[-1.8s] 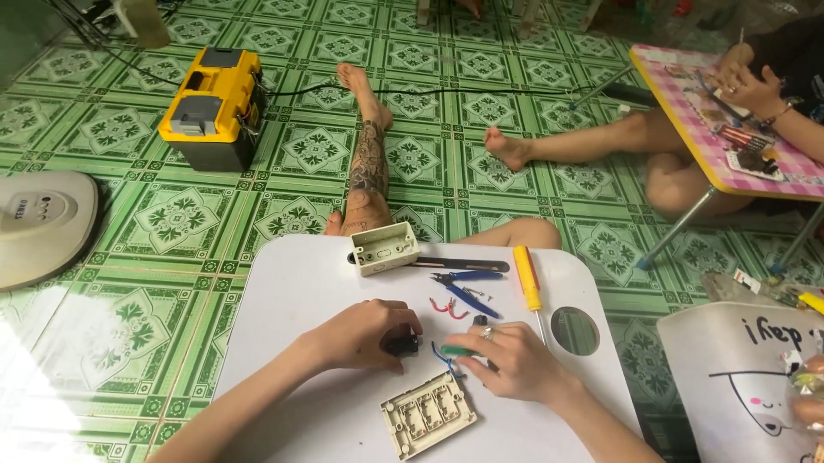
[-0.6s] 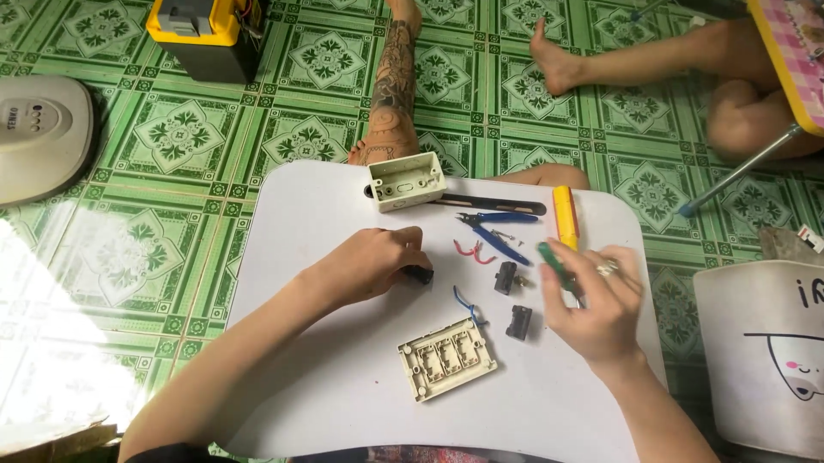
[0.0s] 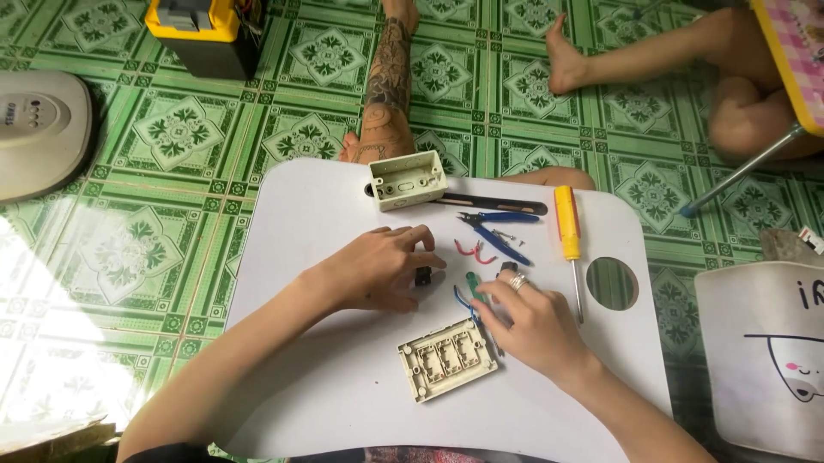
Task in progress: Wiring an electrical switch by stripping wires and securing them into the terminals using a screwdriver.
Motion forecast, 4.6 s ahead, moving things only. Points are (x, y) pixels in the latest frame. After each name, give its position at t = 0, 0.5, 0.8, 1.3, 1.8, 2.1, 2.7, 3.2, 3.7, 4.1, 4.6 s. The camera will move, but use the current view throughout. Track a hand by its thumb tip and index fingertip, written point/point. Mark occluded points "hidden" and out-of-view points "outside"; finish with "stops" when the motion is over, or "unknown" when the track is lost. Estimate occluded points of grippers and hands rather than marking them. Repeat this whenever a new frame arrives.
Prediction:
small green screwdriver: (482, 304) (475, 322) (475, 322) (475, 322) (475, 322) (475, 322) (475, 322) (475, 322) (475, 322) (475, 322) (480, 300)
black switch module: (422, 274) (421, 269) (419, 268) (420, 260) (435, 250) (432, 226) (453, 261) (452, 272) (455, 275) (459, 273) (408, 195)
cream switch faceplate: (447, 359) (447, 359) (444, 365) (444, 363) (445, 360) (486, 309) (496, 268) (483, 279) (482, 282) (484, 281) (429, 184)
left hand: (405, 305)/(434, 269) (420, 294)/(438, 248) (416, 291)/(432, 255) (416, 287)/(429, 257) (429, 271)/(450, 240) (435, 248)/(433, 201) (450, 280)/(466, 242) (441, 288)/(462, 259) (456, 276)/(470, 258) (455, 283)/(467, 216) (407, 190)/(408, 156)
right hand: (478, 303)/(479, 295) (467, 314)/(466, 306) (453, 340)/(447, 325) (447, 354)/(446, 315) (446, 358)/(456, 337) (488, 302)/(491, 282) (506, 275)/(509, 244) (486, 290)/(492, 257) (486, 291)/(489, 256) (497, 291)/(498, 256) (479, 300)/(477, 293)

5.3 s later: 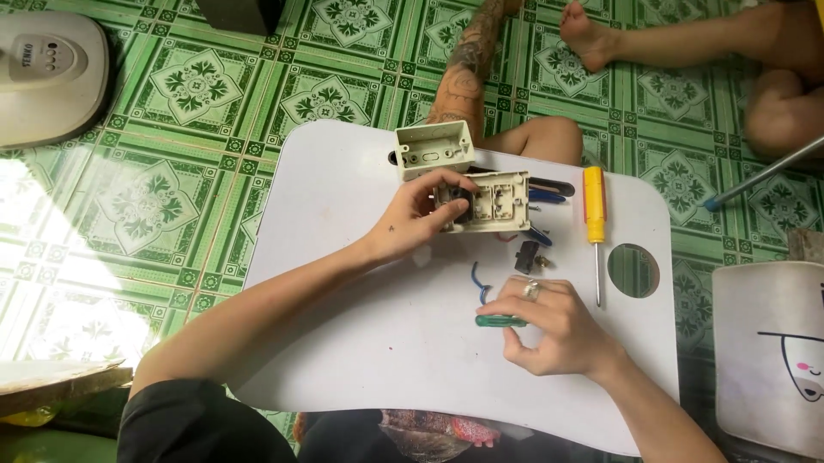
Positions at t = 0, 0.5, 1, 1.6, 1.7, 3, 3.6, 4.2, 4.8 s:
small green screwdriver: (512, 322) (520, 301) (480, 353) stops
black switch module: (458, 203) (443, 179) (434, 175) (443, 186) (448, 190) (455, 224) (448, 241) (450, 240) hidden
cream switch faceplate: (484, 202) (473, 169) (462, 165) (470, 180) (475, 185) (470, 230) (466, 246) stops
large yellow and red screwdriver: (596, 233) (596, 233) (596, 233) (596, 233) (596, 233) (687, 200) (647, 208) (668, 228) (626, 261)
left hand: (463, 201)/(474, 187) (446, 179)/(456, 159) (436, 170)/(440, 161) (445, 187)/(453, 168) (450, 188)/(457, 169) (456, 226)/(471, 186) (449, 241)/(450, 216) (463, 237)/(469, 206) (508, 284)/(503, 274)
right hand: (505, 323)/(478, 313) (516, 308)/(502, 277) (468, 324)/(448, 305) (494, 291)/(501, 302) (493, 294)/(493, 297) (681, 204)/(721, 186) (634, 210)/(675, 192) (658, 232)/(697, 206) (621, 268)/(632, 255)

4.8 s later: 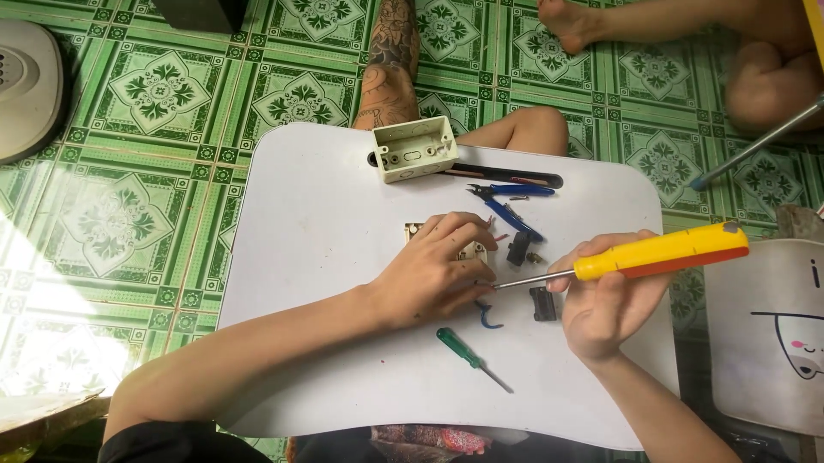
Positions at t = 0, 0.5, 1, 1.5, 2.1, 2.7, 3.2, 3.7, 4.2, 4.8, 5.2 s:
large yellow and red screwdriver: (615, 261) (612, 266) (592, 255) (529, 216) (497, 227) (488, 211) (481, 240) (470, 247) (483, 237) (471, 244) (472, 252)
left hand: (495, 289)/(489, 279) (488, 286)/(478, 284) (478, 281)/(468, 277) (431, 274)/(446, 235) (420, 271)/(426, 253) (423, 274)/(428, 255) stops
right hand: (611, 268)/(621, 253) (601, 273)/(626, 251) (562, 269)/(577, 234) (490, 240)/(497, 213) (460, 252)/(469, 226) (447, 255)/(445, 243) (445, 263)/(445, 252) (440, 268)/(444, 255) (440, 259)/(446, 249) (438, 262)/(446, 252) (439, 271)/(444, 262)

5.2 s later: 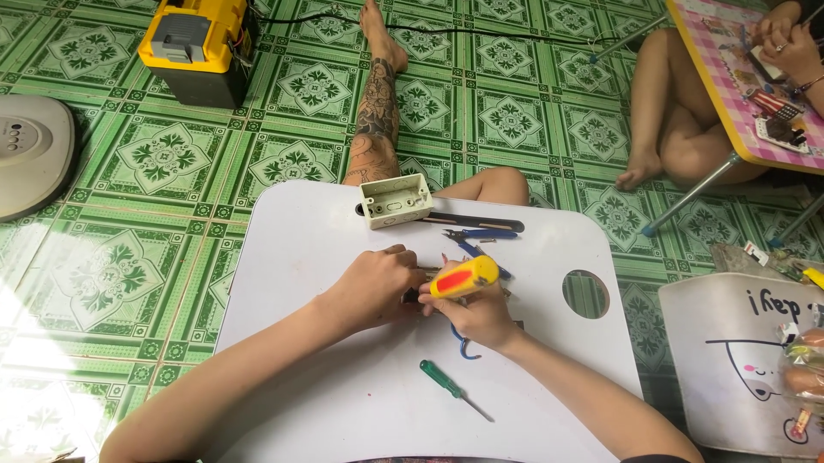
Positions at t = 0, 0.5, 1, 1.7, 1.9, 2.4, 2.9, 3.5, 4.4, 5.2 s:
large yellow and red screwdriver: (452, 283) (463, 267) (455, 263) (458, 255) (457, 262) (449, 260) (449, 264) (449, 265) (453, 275) (454, 262)
left hand: (414, 305)/(413, 292) (413, 304)/(411, 291) (426, 296)/(422, 282) (420, 301)/(418, 286) (420, 300)/(421, 284) (416, 303)/(416, 288) (420, 304)/(412, 287) (424, 304)/(415, 287) (433, 302)/(423, 286) (420, 302)/(417, 287)
right hand: (425, 302)/(428, 294) (428, 291)/(434, 280) (435, 284)/(436, 278) (435, 284)/(432, 275) (434, 284)/(438, 281) (431, 282)/(440, 285) (432, 284)/(441, 284) (428, 287)/(433, 287) (429, 291)/(425, 286) (432, 287)/(432, 287)

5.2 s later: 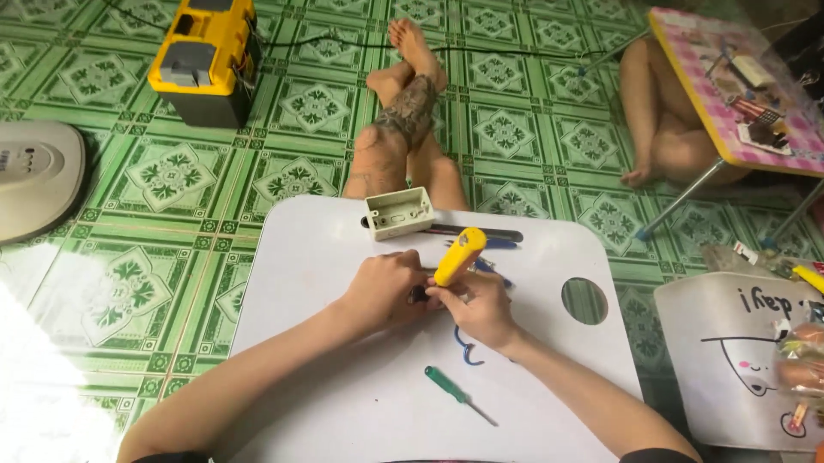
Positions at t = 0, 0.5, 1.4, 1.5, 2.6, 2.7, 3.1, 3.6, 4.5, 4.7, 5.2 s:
large yellow and red screwdriver: (453, 265) (459, 255) (464, 277) (465, 283) (457, 262) stops
right hand: (433, 290)/(433, 289) (446, 290)/(436, 263) (440, 298)/(440, 282) (442, 302)/(443, 281) (457, 283)/(436, 274) stops

